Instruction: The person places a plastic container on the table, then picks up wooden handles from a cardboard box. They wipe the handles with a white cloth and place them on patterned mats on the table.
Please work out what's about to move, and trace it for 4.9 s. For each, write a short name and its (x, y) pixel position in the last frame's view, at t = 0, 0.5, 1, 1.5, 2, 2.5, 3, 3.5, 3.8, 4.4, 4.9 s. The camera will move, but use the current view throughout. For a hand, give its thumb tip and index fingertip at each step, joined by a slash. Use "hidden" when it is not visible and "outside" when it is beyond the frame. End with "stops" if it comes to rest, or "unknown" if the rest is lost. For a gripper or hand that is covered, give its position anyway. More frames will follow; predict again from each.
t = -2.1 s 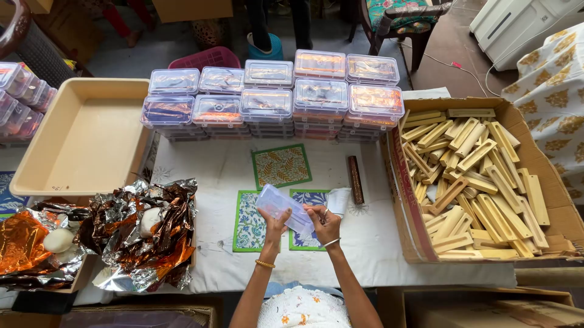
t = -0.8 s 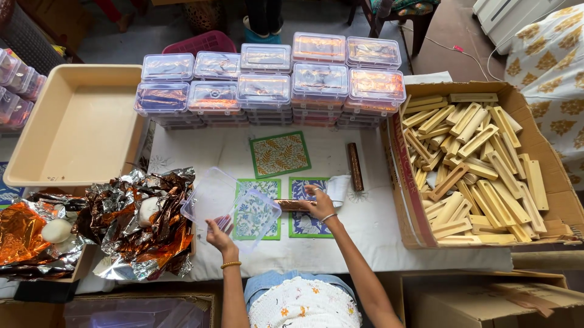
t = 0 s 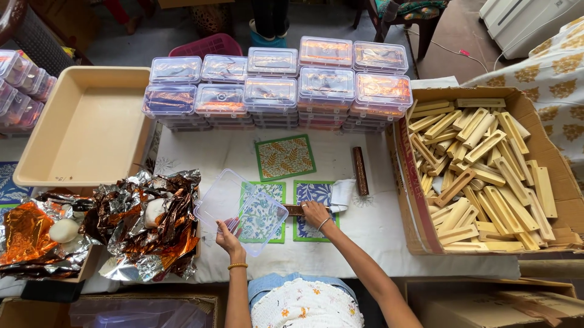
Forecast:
clear plastic container: (243, 213) (257, 209) (293, 193) stops
copper foil-wrapped handle: (299, 210) (309, 195) (300, 209) (293, 212) (293, 208) (294, 206) (295, 203) stops
copper foil-wrapped handle: (360, 171) (360, 171) (360, 171) (360, 171) (360, 171) (360, 171) (360, 171) (360, 171) (360, 171) (360, 168) (317, 183)
left hand: (217, 221)/(231, 220) (231, 209)/(243, 209) (273, 189)/(272, 192) (274, 196)/(274, 189) (273, 197)/(271, 189) (272, 198)/(271, 191) (270, 200)/(266, 191) (269, 199)/(269, 189) (271, 193)/(272, 184) (272, 201)/(260, 193) (300, 194)/(307, 191)
right hand: (305, 216)/(302, 202) (314, 206)/(319, 193) (308, 222)/(307, 204) (301, 218)/(297, 206) (302, 207)/(294, 198) (309, 207)/(303, 197) (313, 207)/(306, 197) (318, 206)/(317, 197) (366, 181)/(378, 174) (356, 183)/(368, 179) (323, 193)/(318, 193)

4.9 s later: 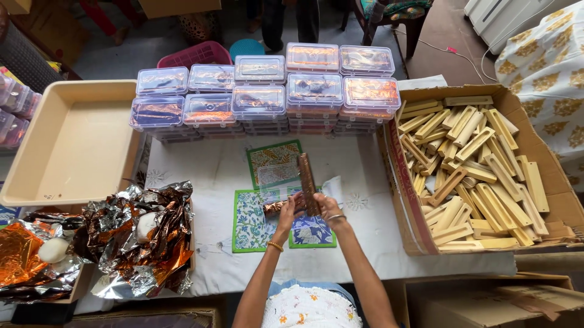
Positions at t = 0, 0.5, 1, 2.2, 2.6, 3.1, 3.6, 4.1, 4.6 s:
copper foil-wrapped handle: (308, 184) (291, 193) (296, 227) (287, 211) (287, 216) (286, 220) (286, 219) (287, 219) (291, 220)
left hand: (292, 196)/(300, 193) (298, 206)/(300, 207) (298, 224)/(298, 228) (253, 205)/(252, 201) (265, 210)/(264, 204) (266, 214)/(264, 204) (264, 213)/(264, 203) (265, 214)/(264, 203) (281, 231)/(267, 204)
right hand: (316, 194)/(311, 194) (297, 214)/(302, 205) (305, 218)/(295, 210) (302, 212)/(301, 204) (295, 223)/(294, 213) (295, 225)/(289, 211) (304, 223)/(298, 214) (305, 221)/(299, 212) (312, 182)/(322, 179)

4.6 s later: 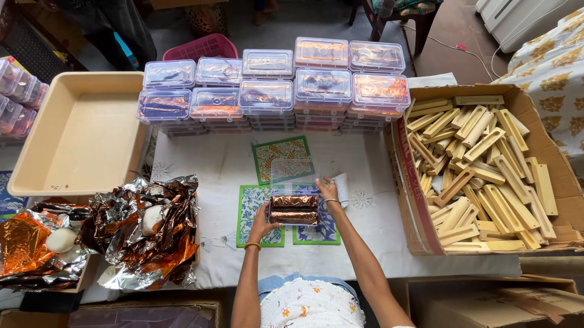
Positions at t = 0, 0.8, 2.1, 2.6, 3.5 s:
clear plastic container: (294, 200) (294, 205) (294, 207) (294, 207) (234, 95)
copper foil-wrapped handle: (295, 201) (295, 198) (294, 200) (294, 200) (232, 86)
copper foil-wrapped handle: (294, 217) (294, 212) (294, 214) (293, 215) (236, 107)
left hand: (283, 227)/(269, 200) (275, 215)/(270, 202) (282, 206)/(274, 204) (286, 221)/(273, 206) (219, 107)/(206, 103)
right hand: (316, 179)/(325, 176) (305, 230)/(310, 204) (307, 223)/(308, 209) stops

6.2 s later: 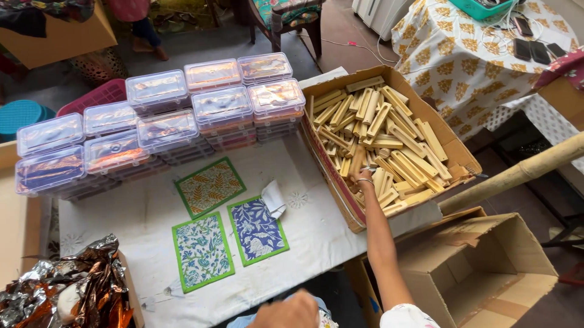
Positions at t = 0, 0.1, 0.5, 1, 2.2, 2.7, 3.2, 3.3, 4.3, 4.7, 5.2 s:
brown wooden handle: (357, 162) (348, 155) (323, 159) (291, 214) (249, 209) (247, 213) (249, 225) (251, 227) (253, 222) (277, 204) hidden
pale wooden handle: hidden hidden hidden hidden (265, 203) (256, 213) (274, 205) (278, 208) hidden hidden hidden
pale wooden handle: hidden hidden hidden hidden hidden hidden hidden hidden hidden (334, 187) (380, 145)
right hand: (348, 172)/(357, 169) (347, 165)/(347, 164) (327, 168)/(329, 154) (334, 160)/(347, 138) (268, 212)/(274, 208) (260, 222)/(263, 209) (277, 211)/(280, 206) (284, 207)/(282, 204) (381, 177)/(381, 174) (325, 201)/(322, 199) (374, 160)/(386, 157)

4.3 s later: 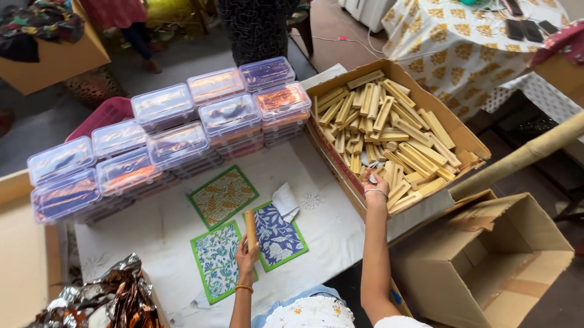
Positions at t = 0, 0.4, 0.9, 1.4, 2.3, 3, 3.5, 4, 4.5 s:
white cloth: (286, 201) (286, 201) (286, 201) (286, 201) (286, 201) (286, 201) (306, 209) (252, 231) (255, 230)
brown wooden handle: (250, 231) (272, 210) hidden hidden hidden hidden hidden hidden hidden
pale wooden handle: hidden (328, 188) (370, 141) hidden hidden hidden hidden hidden hidden
pale wooden handle: hidden hidden hidden hidden (279, 197) (239, 239) (240, 237) (250, 241) (252, 241)
pale wooden handle: hidden hidden hidden hidden (284, 183) (273, 189) stops
left hand: (259, 243)/(247, 231) (279, 229)/(276, 218) (282, 233)/(279, 222) (264, 228)/(261, 220) (270, 220)/(275, 212) (246, 246)/(244, 243) (246, 248)/(239, 245) (249, 253)/(241, 243) (247, 253)/(240, 243)
right hand: (376, 172)/(375, 169) (321, 203)/(318, 200) (366, 156)/(378, 152) (335, 116)/(353, 110) (290, 202)/(294, 190) (286, 208)/(291, 190) (314, 204)/(318, 204) (263, 230)/(257, 224) (267, 232)/(258, 230)

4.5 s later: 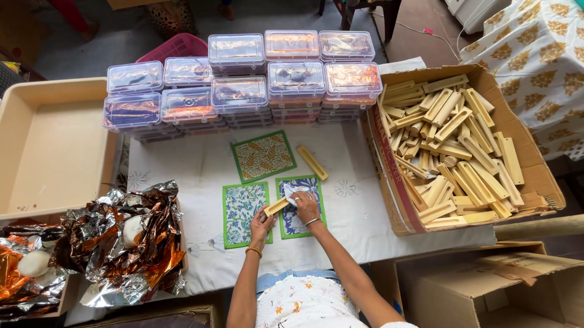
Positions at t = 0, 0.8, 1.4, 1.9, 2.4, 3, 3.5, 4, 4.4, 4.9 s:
white cloth: (296, 194) (269, 204) (292, 189) (291, 186) (275, 188) (291, 184) (274, 200) (267, 205) (284, 185) (283, 186)
left hand: (272, 214)/(267, 203) (265, 212)/(261, 202) (267, 211)/(262, 199) (267, 211)/(262, 201) (265, 212)/(262, 202) (258, 210)/(262, 202) (258, 209)/(263, 203) (261, 207)/(264, 202) (269, 207)/(266, 202) (270, 206)/(266, 200)
right hand: (297, 202)/(290, 196) (277, 216)/(272, 205) (295, 204)/(289, 191) (288, 204)/(289, 189) (280, 200)/(281, 192) (292, 199)/(281, 182) (280, 214)/(264, 200) (268, 216)/(260, 203) (290, 196)/(276, 184) (287, 200)/(274, 184)

